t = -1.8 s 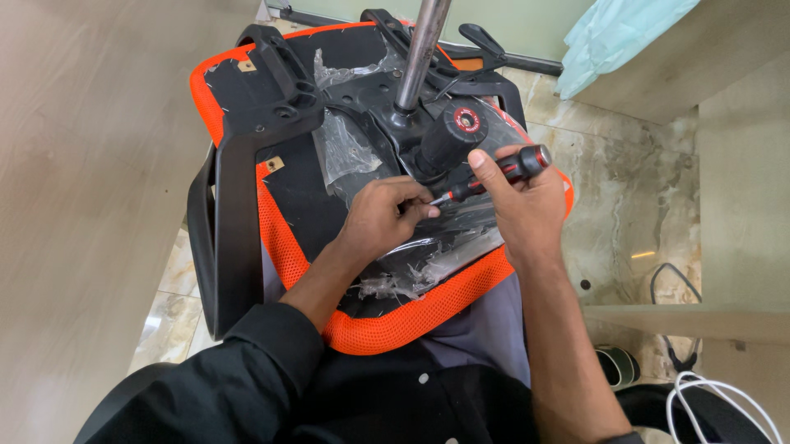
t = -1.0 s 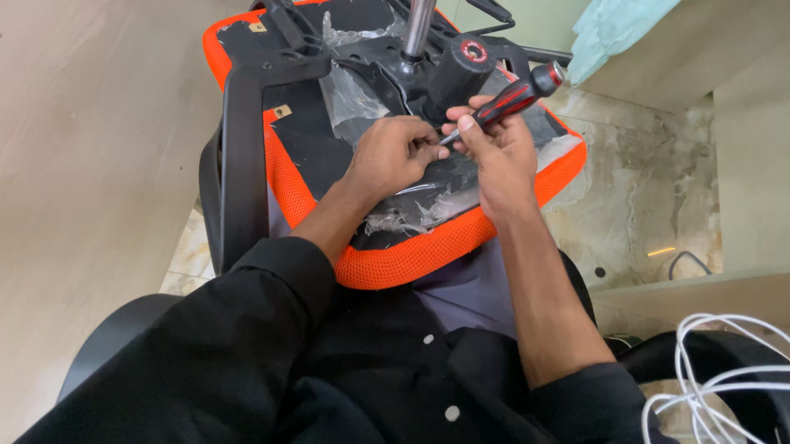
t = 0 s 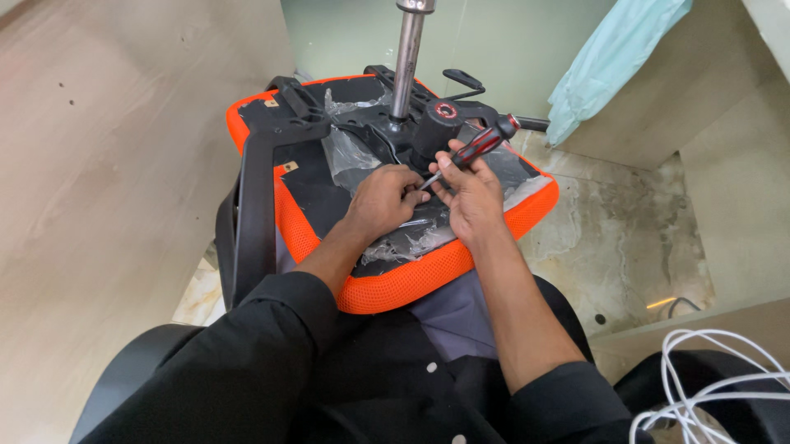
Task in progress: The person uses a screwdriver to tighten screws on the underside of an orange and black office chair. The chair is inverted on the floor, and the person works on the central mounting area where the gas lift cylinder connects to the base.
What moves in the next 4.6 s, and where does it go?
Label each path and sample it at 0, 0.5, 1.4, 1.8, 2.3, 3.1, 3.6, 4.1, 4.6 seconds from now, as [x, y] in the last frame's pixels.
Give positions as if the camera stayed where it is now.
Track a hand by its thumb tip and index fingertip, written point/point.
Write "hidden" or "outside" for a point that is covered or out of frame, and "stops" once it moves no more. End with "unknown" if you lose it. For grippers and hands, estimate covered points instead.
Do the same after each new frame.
red and black screwdriver: [470, 150] [478, 151] [467, 151] [462, 178] [460, 142] stops
left hand: [425, 197]/[417, 192] [429, 194]/[424, 185] [420, 202]/[415, 190] [403, 207]/[411, 194] [408, 203]/[410, 189] [410, 199]/[407, 194] [417, 195]/[412, 187] stops
right hand: [445, 161]/[452, 145] [452, 160]/[460, 143] [431, 160]/[446, 156] [421, 175]/[431, 177] [435, 141]/[426, 153] [432, 148]/[425, 151] [431, 157]/[439, 134] [431, 158]/[441, 143] [435, 159]/[440, 143]

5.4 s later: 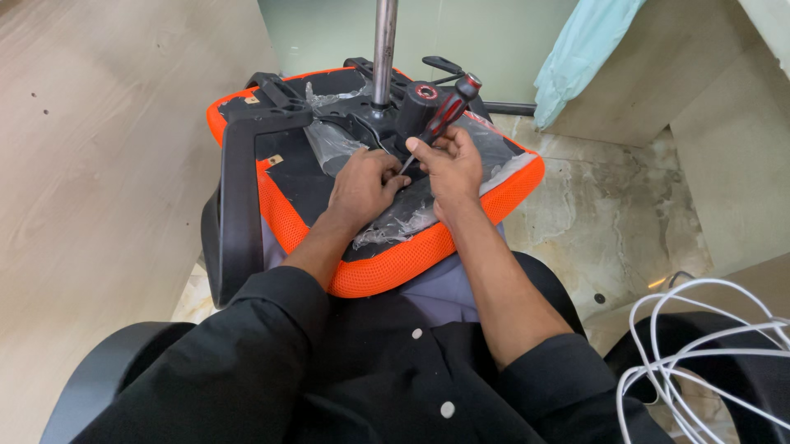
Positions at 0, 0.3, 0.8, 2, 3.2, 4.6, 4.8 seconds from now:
red and black screwdriver: [441, 121] [440, 121] [442, 119] [451, 133] stops
right hand: [411, 141]/[429, 127] [417, 143]/[424, 123] [417, 139]/[424, 123] [410, 136]/[430, 137] [424, 135]/[432, 127] [428, 138]/[431, 133] [422, 142]/[431, 135]

